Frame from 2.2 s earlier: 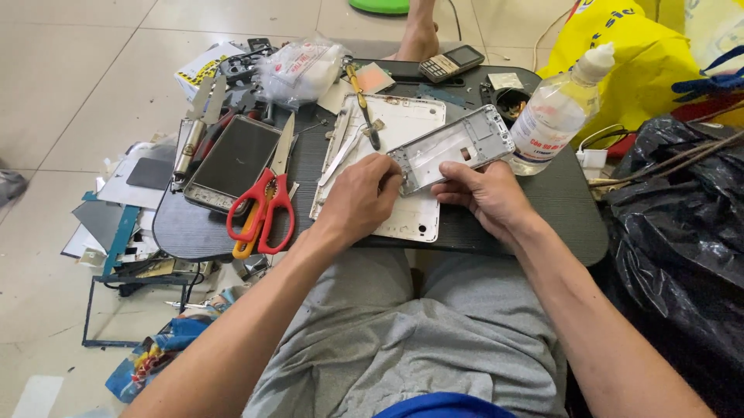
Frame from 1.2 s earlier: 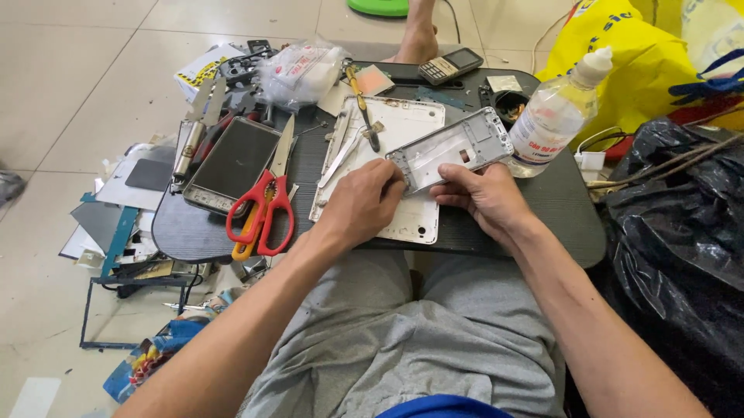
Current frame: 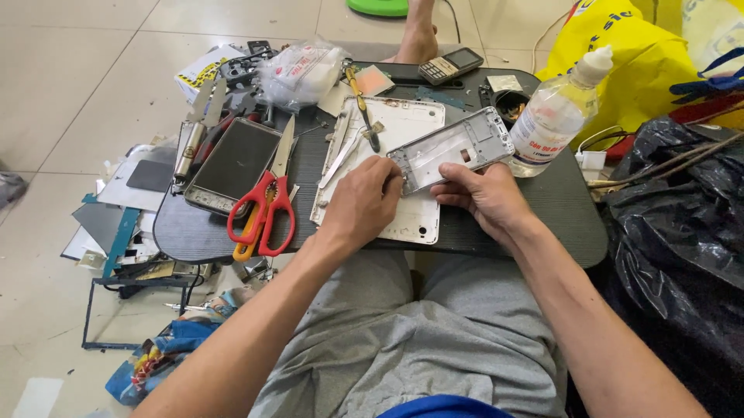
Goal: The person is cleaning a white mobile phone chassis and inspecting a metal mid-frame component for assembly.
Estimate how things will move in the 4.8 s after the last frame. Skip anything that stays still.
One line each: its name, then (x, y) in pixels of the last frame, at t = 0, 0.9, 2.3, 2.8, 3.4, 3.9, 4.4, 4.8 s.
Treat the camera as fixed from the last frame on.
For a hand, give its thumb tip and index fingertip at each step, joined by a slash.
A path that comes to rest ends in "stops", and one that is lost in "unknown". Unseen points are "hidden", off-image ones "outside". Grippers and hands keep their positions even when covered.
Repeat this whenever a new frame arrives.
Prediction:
silver metal phone mid-frame: (451, 150) (451, 150) (411, 182) (393, 202) (404, 183) (399, 190) (393, 188) (391, 190)
left hand: (396, 179)/(399, 180) (400, 183)/(403, 184) (376, 150)/(377, 151) (396, 134)/(402, 138) (401, 163)/(406, 160) (398, 163)/(399, 157) (400, 151)/(399, 154) (396, 158)/(395, 161)
right hand: (444, 169)/(449, 167) (444, 170)/(449, 166) (426, 203)/(423, 182) (434, 165)/(434, 151) (442, 172)/(441, 175) (432, 184)/(430, 184) (417, 191)/(423, 195) (420, 190)/(427, 203)

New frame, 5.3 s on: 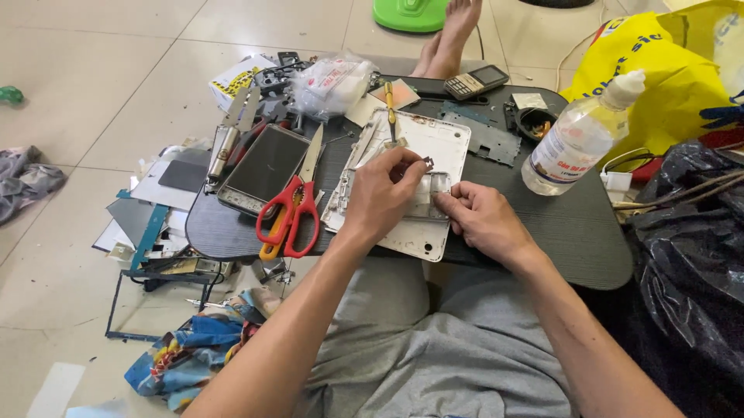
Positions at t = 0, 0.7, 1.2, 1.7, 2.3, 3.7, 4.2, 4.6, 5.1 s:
silver metal phone mid-frame: (416, 197) (419, 193) (418, 194) (413, 187) (389, 197) stops
small razor blade: (424, 164) (423, 159) (421, 163) (427, 147) (429, 168) stops
right hand: (439, 199)/(447, 215) (440, 192)/(449, 208) (438, 200)/(452, 209) (438, 180)/(456, 200) (424, 197)/(451, 204) stops

